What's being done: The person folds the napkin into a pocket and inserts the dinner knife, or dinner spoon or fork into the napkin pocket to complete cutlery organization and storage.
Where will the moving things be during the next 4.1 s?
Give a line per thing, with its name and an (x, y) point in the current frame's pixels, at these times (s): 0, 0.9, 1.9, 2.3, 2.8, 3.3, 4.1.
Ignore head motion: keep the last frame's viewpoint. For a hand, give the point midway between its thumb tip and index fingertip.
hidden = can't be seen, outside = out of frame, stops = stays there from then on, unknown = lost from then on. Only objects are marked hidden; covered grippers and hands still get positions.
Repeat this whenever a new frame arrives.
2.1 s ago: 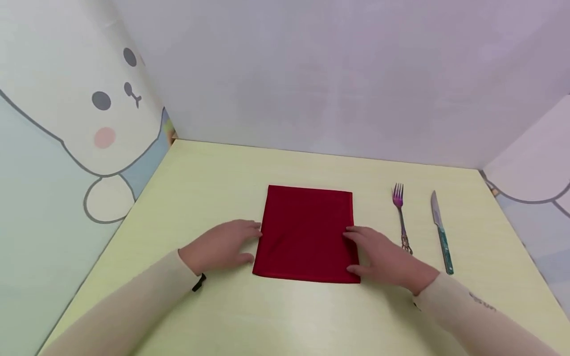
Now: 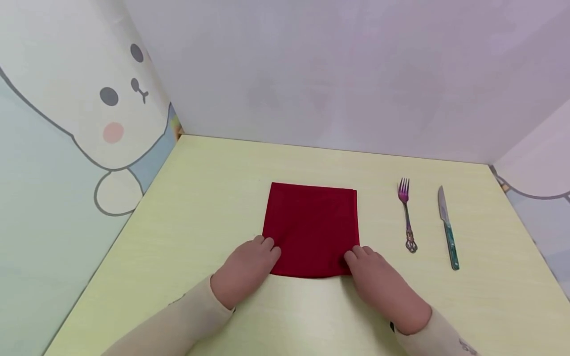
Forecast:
red cloth napkin: (312, 229) (312, 222) (311, 215) (312, 212) stops
left hand: (264, 265) (264, 253) (263, 241) (265, 222) (269, 211) stops
right hand: (353, 273) (356, 266) (360, 245) (359, 233) (355, 222) (349, 227) (330, 252)

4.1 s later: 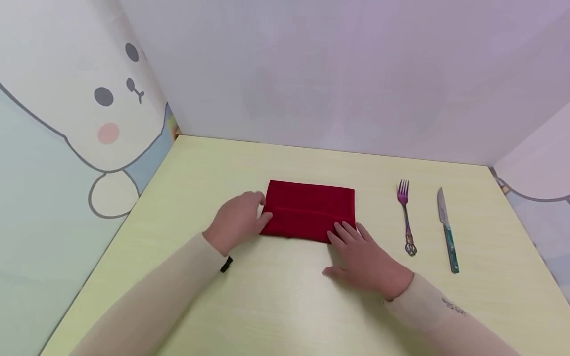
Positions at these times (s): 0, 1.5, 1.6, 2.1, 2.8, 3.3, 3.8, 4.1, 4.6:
left hand: (267, 216) (268, 248) (268, 247) (265, 242) (266, 210) (267, 211) (265, 210) (265, 207) (274, 185)
right hand: (328, 255) (308, 264) (315, 263) (336, 257) (347, 245) (350, 238) (351, 237) (351, 228) (343, 193)

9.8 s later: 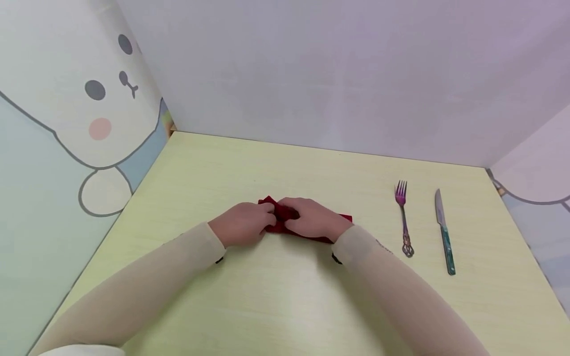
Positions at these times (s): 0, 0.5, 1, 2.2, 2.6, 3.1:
left hand: (264, 233) (259, 227) (257, 226) (257, 219) (258, 218) (262, 219)
right hand: (280, 216) (280, 234) (279, 233) (269, 241) (271, 244) (275, 250)

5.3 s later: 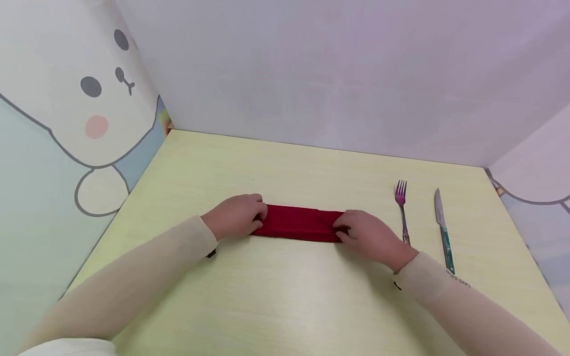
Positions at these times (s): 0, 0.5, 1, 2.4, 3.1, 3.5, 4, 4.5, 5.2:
left hand: (260, 227) (279, 237) (282, 234) (273, 247) (287, 256) (285, 257) (279, 243) (262, 239) (255, 237)
right hand: (338, 237) (338, 238) (337, 245) (309, 258) (311, 259) (317, 262) (346, 251) (346, 251) (349, 255)

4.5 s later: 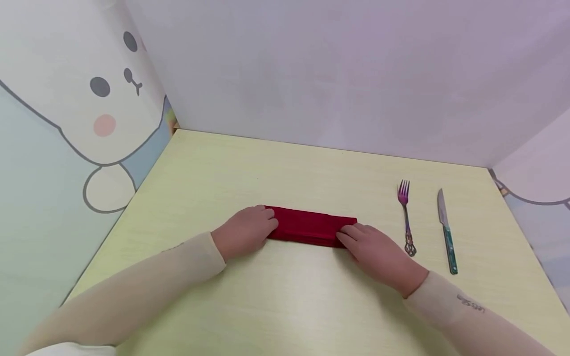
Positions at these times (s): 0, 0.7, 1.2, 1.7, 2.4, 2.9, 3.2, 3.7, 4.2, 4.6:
left hand: (266, 237) (259, 235) (259, 234) (256, 217) (275, 232) (275, 253) (275, 249) (276, 244) (274, 246) (278, 259)
right hand: (348, 249) (352, 253) (355, 250) (354, 234) (329, 239) (322, 260) (329, 259) (331, 257) (328, 263) (326, 245)

